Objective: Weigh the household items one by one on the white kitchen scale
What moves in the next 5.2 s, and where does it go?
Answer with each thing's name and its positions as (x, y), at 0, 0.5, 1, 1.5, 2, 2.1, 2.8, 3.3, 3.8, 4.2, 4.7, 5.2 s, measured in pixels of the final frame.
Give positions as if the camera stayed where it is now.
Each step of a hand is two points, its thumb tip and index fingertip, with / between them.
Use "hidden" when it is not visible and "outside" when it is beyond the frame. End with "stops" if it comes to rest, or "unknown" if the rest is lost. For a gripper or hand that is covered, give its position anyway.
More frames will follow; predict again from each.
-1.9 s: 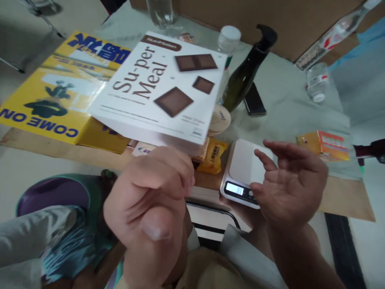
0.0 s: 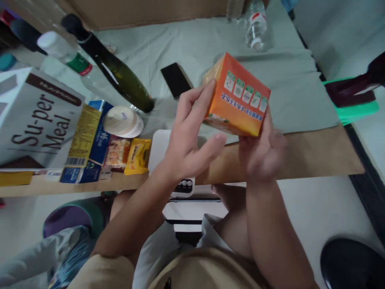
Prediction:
orange soap pack: (237, 96) (117, 146) (137, 149) (124, 152) (124, 152) (124, 152) (153, 150) (171, 152) (282, 83) (325, 81) (328, 88) (339, 85)
left hand: (224, 143)/(225, 90) (100, 193)/(124, 133) (120, 165)/(142, 139) (78, 185)/(92, 140) (98, 174)/(109, 134) (97, 177)/(109, 134) (159, 181)/(134, 128) (170, 185)/(155, 131) (254, 127)/(257, 65) (300, 108)/(304, 69) (313, 114)/(313, 74) (305, 118)/(316, 92)

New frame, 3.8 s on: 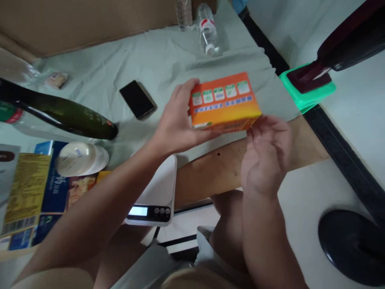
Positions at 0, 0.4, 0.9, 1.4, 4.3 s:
white Su-per Meal box: (7, 173) hidden hidden hidden (180, 157)
orange soap pack: (224, 103) (273, 84) (280, 88) (282, 91) (186, 137)
left hand: (214, 144)/(203, 82) (261, 110)/(257, 72) (275, 113)/(267, 74) (264, 123)/(269, 95) unknown
right hand: (249, 141)/(259, 122) (280, 142)/(283, 130) (278, 144)/(269, 136) (295, 139)/(285, 138) (176, 189)/(179, 169)

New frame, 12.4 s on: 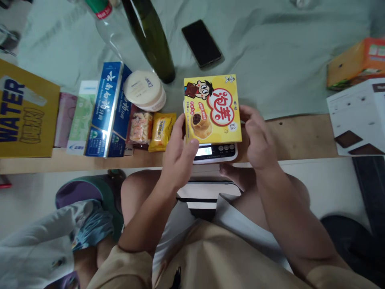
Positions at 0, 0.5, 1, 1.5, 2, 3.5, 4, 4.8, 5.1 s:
yellow cream puff box: (212, 110) outside outside outside outside outside hidden hidden hidden
small yellow soap packet: (162, 132) (162, 132) (162, 132) (162, 132) (162, 132) (162, 132) (162, 132) (155, 148) (191, 130)
left hand: (195, 143)/(187, 113) (300, 88)/(294, 47) outside outside outside (219, 140)/(228, 136) (119, 125)/(130, 132) (58, 147)/(112, 155) (139, 124)/(164, 143)
right hand: (248, 118)/(235, 108) (384, 111)/(352, 92) outside (384, 132)/(365, 138) outside/(379, 140) (244, 127)/(239, 136) (160, 147)/(154, 130) (165, 163)/(149, 133) (197, 147)/(188, 115)

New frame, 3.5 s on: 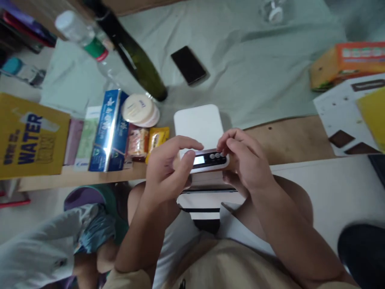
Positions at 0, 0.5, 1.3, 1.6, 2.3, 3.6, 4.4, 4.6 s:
small yellow soap packet: (158, 140) (158, 140) (147, 161) (178, 143) (180, 130) (182, 131) (222, 119) (231, 125)
left hand: (198, 151)/(205, 147) (114, 144)/(124, 149) (61, 168)/(105, 171) (128, 142)/(152, 157) (153, 135)/(166, 151) (173, 146)/(187, 136) (180, 166)/(187, 137) (175, 158)/(181, 136)
right hand: (223, 137)/(221, 145) (155, 159)/(149, 144) (159, 175)/(142, 148) (187, 158)/(175, 129) (208, 130)/(204, 107) (197, 136)/(194, 125) (238, 122)/(243, 109) (246, 121)/(247, 116)

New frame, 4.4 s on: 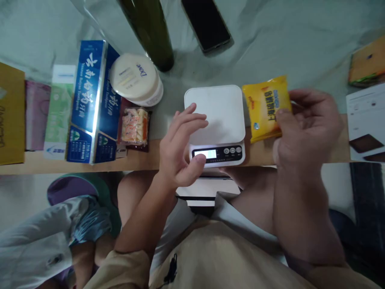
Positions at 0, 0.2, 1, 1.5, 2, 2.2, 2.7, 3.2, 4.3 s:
small yellow soap packet: (267, 108) (265, 117) (253, 123) stops
clear-wrapped pastry snack: (134, 126) (134, 126) (137, 123) (157, 126) (206, 132) (218, 131) (212, 130) (219, 130) (258, 117)
brown cocoa sachet: hidden hidden hidden hidden (139, 132) (139, 132) (139, 132) (139, 132) (150, 127)
left hand: (206, 168)/(211, 128) (197, 156)/(202, 125) (168, 131)/(158, 113) (161, 134)/(158, 111) (201, 140)/(211, 119) (208, 141)/(223, 121) (204, 150)/(200, 122) (198, 144)/(199, 124) (162, 135)/(154, 113)
right hand: (272, 114)/(285, 98) (275, 113)/(278, 107) (272, 122)/(271, 114) (266, 121)/(263, 114) (241, 129)/(238, 124) (237, 134)/(228, 124) (241, 137)/(234, 123) (223, 143)/(220, 119) (281, 121)/(278, 111)

